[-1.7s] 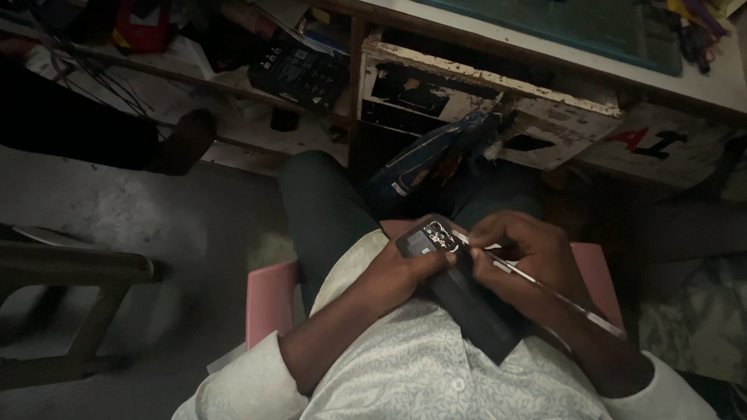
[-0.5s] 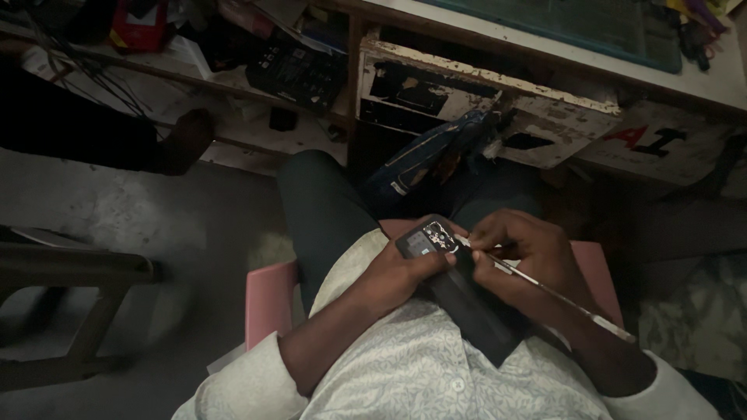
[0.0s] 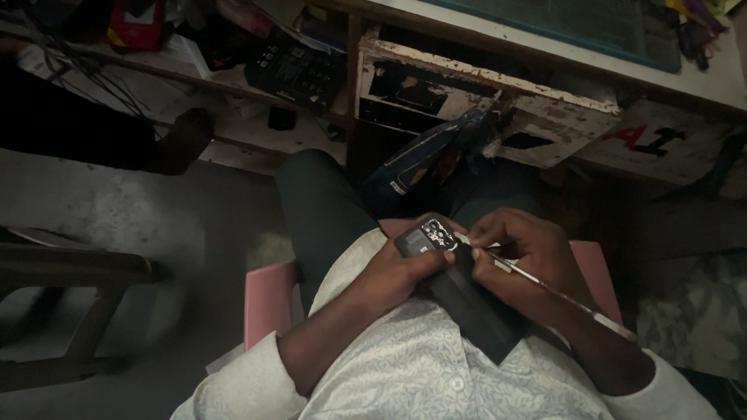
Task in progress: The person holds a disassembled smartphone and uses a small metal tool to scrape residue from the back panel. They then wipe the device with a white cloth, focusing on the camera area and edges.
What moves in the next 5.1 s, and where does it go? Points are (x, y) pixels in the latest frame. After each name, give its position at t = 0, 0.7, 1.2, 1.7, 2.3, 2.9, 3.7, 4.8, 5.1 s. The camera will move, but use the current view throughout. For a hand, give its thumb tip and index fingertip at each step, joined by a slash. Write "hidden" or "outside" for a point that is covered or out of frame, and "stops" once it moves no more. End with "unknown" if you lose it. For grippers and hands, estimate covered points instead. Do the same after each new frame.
dark phone back panel: (463, 291) (463, 293) (462, 292) (462, 286) (464, 288) (462, 287) (484, 278) (439, 220) (437, 223)
thin metal scraping tool: (545, 286) (537, 282) (534, 281) (534, 260) (489, 259) (510, 235) hidden hidden hidden
left hand: (453, 253)/(464, 235) (450, 256)/(462, 238) (451, 254)/(461, 236) (448, 253)/(459, 204) (450, 252)/(440, 188) (444, 253)/(457, 225) (469, 230)/(481, 229) (433, 241)/(427, 220) (426, 211)/(420, 218)
right hand: (476, 260)/(478, 247) (471, 255)/(474, 244) (471, 254)/(474, 243) (474, 232)/(467, 220) (446, 218)/(455, 213) (456, 214)/(456, 207) (480, 189)/(488, 196) outside outside/(324, 407)

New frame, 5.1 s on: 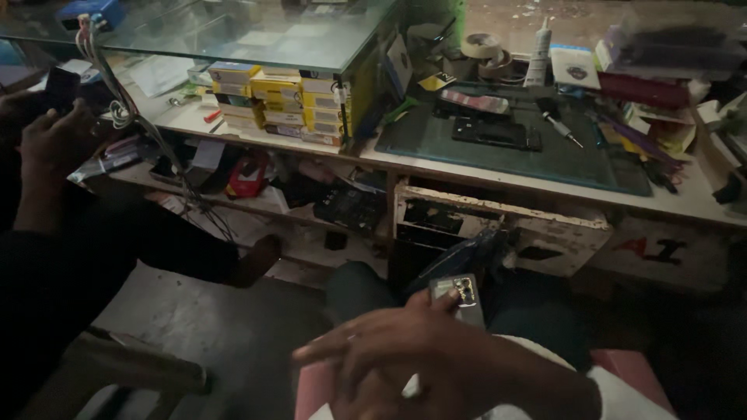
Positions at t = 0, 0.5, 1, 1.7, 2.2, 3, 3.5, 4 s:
dark phone back panel: (459, 303) (439, 340) (435, 342) (478, 298) (473, 304) (458, 270) (430, 283) (437, 296)
thin metal scraping tool: hidden (504, 299) (501, 302) (541, 289) (555, 291) (570, 285) (556, 314) (517, 310)
left hand: (447, 291)/(444, 300) (446, 287)/(456, 302) (434, 274)/(433, 295) (449, 295)/(450, 302) (441, 291)/(443, 304) (413, 299)/(433, 251) (422, 287)/(440, 260) (422, 286)/(449, 271)
right hand: outside/(363, 399) (459, 277)/(458, 281) (462, 278)/(456, 277) (511, 250)/(508, 245) (505, 269)/(495, 255) (511, 260)/(506, 251) (512, 260)/(487, 255) (476, 301)/(470, 283)

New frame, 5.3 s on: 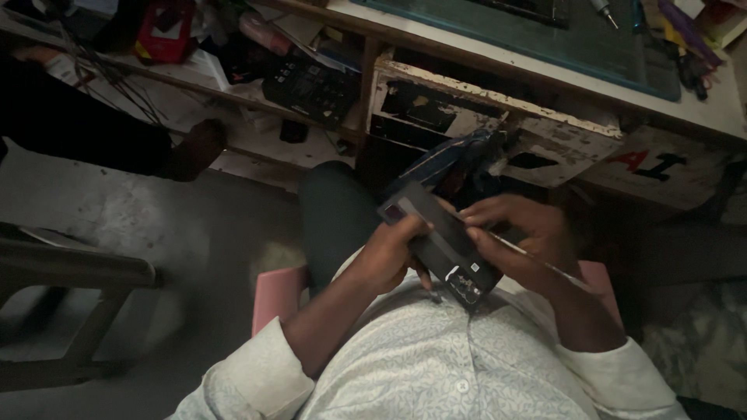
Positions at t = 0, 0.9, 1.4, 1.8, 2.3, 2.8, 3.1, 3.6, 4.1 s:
dark phone back panel: (441, 247) (458, 271) (461, 276) (462, 283) (469, 286) (455, 275) (450, 266) (452, 263) (433, 221)
thin metal scraping tool: (514, 246) (508, 237) (501, 247) (489, 248) (507, 252) (528, 279) (539, 295) (536, 289) (546, 240)
left hand: (427, 224)/(450, 206) (446, 243)/(454, 233) (450, 250)/(457, 237) (450, 254)/(459, 249) (458, 264)/(464, 242) (450, 269)/(461, 235) (417, 238)/(469, 228) (412, 227)/(466, 227) (418, 199)/(428, 196)
right hand: (473, 237)/(471, 222) (466, 224)/(467, 211) (450, 238)/(448, 219) (437, 248)/(430, 230) (447, 257)/(442, 243) (458, 288)/(452, 274) (474, 308)/(467, 295) (472, 299)/(467, 288) (477, 238)/(491, 228)

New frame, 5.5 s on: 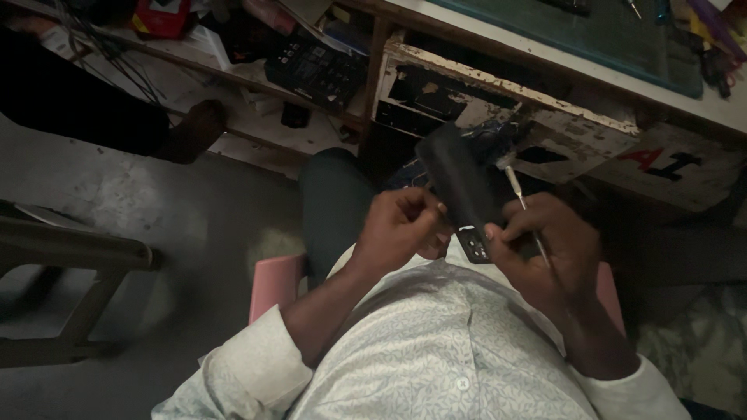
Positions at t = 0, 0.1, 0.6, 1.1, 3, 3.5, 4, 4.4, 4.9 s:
dark phone back panel: (462, 192) (461, 195) (447, 202) (469, 190) (428, 231) (444, 234) (448, 246) (450, 251) (453, 257)
thin metal scraping tool: (535, 233) (532, 237) (522, 230) (556, 238) (651, 47) stops
purple toothbrush: (717, 21) (717, 21) (717, 21) (717, 21) hidden (518, 293) (517, 284) (520, 275) (550, 178)
left hand: (435, 207)/(442, 217) (433, 203)/(438, 211) (396, 166)/(404, 177) (461, 239)/(461, 241) (437, 223)/(456, 200) (464, 241)/(472, 229) (463, 252)/(466, 241) (466, 262)/(472, 242) (472, 267)/(475, 243)
right hand: (488, 231)/(508, 234) (485, 234)/(504, 236) (479, 242)/(498, 242) (498, 222)/(520, 226) (613, 126)/(619, 113) (532, 303)/(521, 288) (527, 279)/(523, 268) (532, 267)/(527, 256) (542, 207)/(549, 190)

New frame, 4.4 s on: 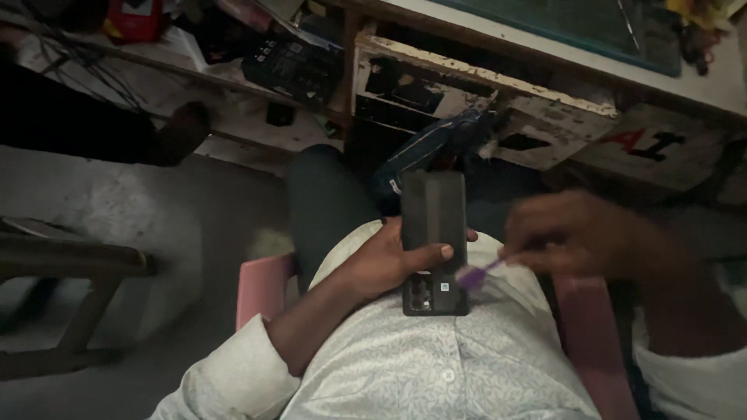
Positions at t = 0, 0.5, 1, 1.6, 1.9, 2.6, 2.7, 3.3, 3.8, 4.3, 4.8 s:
dark phone back panel: (434, 241) (437, 247) (419, 219) (347, 178) (344, 175) (417, 230) (419, 231) (431, 213) (433, 212) (437, 208) (426, 204)
purple toothbrush: (502, 262) (529, 161) (515, 167) (438, 238) (430, 245) (427, 271) (423, 266) (436, 238) (470, 184) (582, 85) outside
left hand: (449, 252)/(456, 231) (455, 257)/(459, 232) (426, 216)/(446, 190) (285, 171)/(376, 141) (280, 174)/(372, 142) (381, 173)/(447, 202) (383, 177)/(450, 205) (398, 187)/(441, 245) (397, 181)/(440, 239) (391, 190)/(437, 248) (395, 200)/(456, 226)
right hand: (516, 253)/(511, 242) (524, 192)/(530, 173) (524, 184)/(530, 164) (443, 243)/(446, 237) (437, 252)/(439, 244) (446, 273)/(444, 262) (442, 266)/(440, 254) (452, 240)/(454, 224) (474, 189)/(476, 178) (582, 90)/(589, 84) outside

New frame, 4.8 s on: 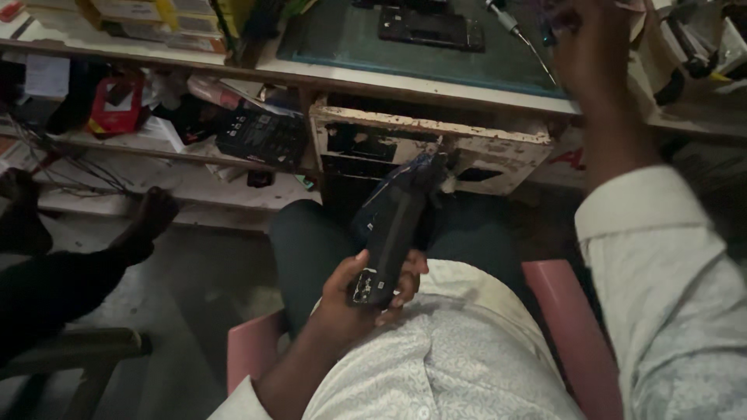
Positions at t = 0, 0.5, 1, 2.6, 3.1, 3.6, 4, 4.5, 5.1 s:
dark phone back panel: (386, 247) (402, 268) (404, 239) (389, 243) (389, 245) (374, 241) (384, 246) (396, 265) (385, 258)
purple toothbrush: (551, 28) (540, 45) stops
white cloth: hidden hidden hidden hidden hidden hidden (458, 187) (449, 249) (418, 255)
left hand: (357, 248)/(417, 264) (375, 277)/(421, 258) (396, 297)/(384, 213) (408, 247)/(403, 241) (408, 246)/(404, 239) (394, 235)/(398, 229) (403, 237)/(412, 217) (416, 253)/(421, 240) (408, 262)/(410, 239)
right hand: (567, 30)/(564, 18) (437, 233)/(426, 212) (446, 215)/(439, 213) unknown

